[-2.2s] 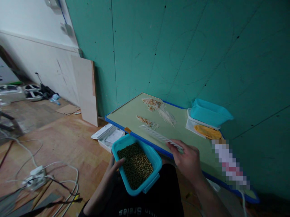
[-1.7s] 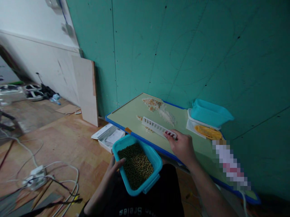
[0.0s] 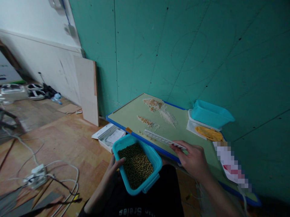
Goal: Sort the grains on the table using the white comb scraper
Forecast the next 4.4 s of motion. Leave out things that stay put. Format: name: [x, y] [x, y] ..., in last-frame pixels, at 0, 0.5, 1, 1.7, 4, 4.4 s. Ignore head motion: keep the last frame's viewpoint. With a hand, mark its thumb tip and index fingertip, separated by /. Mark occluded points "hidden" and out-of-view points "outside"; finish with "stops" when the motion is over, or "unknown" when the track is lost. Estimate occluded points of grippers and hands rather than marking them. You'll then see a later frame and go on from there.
teal plastic container of beans: [137, 164] [139, 165] [137, 164] [133, 161] hidden [128, 157]
white comb scraper: [164, 140] [169, 150] [158, 138] [163, 125] [139, 118] [139, 122]
right hand: [173, 144]/[169, 146] [179, 155]/[173, 154] [167, 143]/[163, 144] [169, 128]/[169, 131] [145, 122]/[147, 124] [146, 125]/[147, 128]

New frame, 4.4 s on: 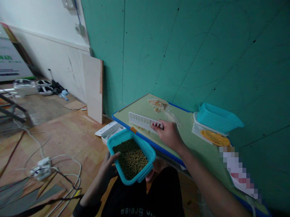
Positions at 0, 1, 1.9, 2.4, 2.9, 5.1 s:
white comb scraper: [145, 122] [157, 132] [161, 136] [163, 130] [166, 131] [139, 132]
right hand: [152, 126]/[152, 129] [164, 136]/[163, 139] [169, 141]/[166, 143] [170, 136]/[168, 137] [173, 136]/[173, 139] [151, 141]/[145, 139]

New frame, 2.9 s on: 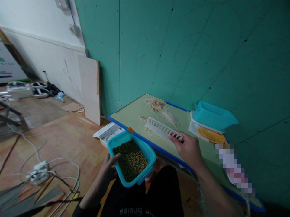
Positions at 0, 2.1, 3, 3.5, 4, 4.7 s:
white comb scraper: [163, 130] [136, 132] [154, 137] [164, 132] [168, 116] [164, 124]
right hand: [170, 134]/[169, 138] [148, 141]/[142, 139] [169, 150]/[161, 146] [176, 142]/[170, 139] [175, 121]/[174, 122] [171, 132]/[169, 132]

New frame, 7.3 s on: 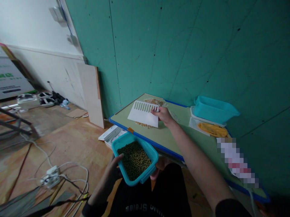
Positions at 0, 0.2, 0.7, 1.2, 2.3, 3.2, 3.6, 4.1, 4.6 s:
white comb scraper: [144, 113] [143, 113] [142, 114] [142, 113] [138, 117] [136, 119] [138, 119] [142, 120] [155, 124]
right hand: [147, 111]/[151, 111] [147, 111]/[150, 111] [146, 112]/[149, 112] [146, 111]/[149, 111] [142, 115]/[145, 115] [141, 117]/[145, 117] [142, 117]/[146, 117] [147, 120]/[151, 118] [162, 126]/[163, 125]

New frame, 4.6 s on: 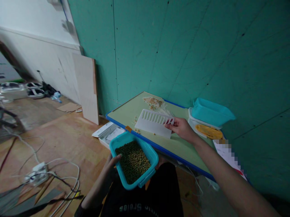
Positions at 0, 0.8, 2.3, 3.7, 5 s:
teal plastic container of beans: [134, 160] [143, 165] [127, 155] [125, 154] [134, 160]
white comb scraper: [155, 124] [174, 154] [147, 127] [145, 125] [171, 130]
left hand: [122, 153]/[121, 147] [131, 158]/[128, 147] [116, 150]/[114, 147] [115, 150]/[113, 146] [124, 153]/[122, 147]
right hand: [162, 126]/[163, 125] [186, 166]/[179, 162] [157, 131]/[154, 133] [156, 130]/[154, 131] [180, 135]/[179, 136]

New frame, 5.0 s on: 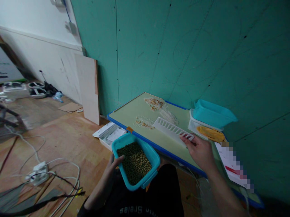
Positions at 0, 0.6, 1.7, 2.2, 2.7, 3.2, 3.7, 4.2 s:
white comb scraper: [172, 131] [166, 130] [160, 130] [161, 134] [160, 133] [161, 132] [151, 133] [170, 136]
right hand: [181, 136]/[181, 138] [175, 135]/[174, 137] [169, 134]/[168, 135] [171, 139]/[170, 140] [170, 138]/[168, 140] [170, 137]/[169, 138] [164, 140]/[159, 140] [180, 142]/[176, 144]

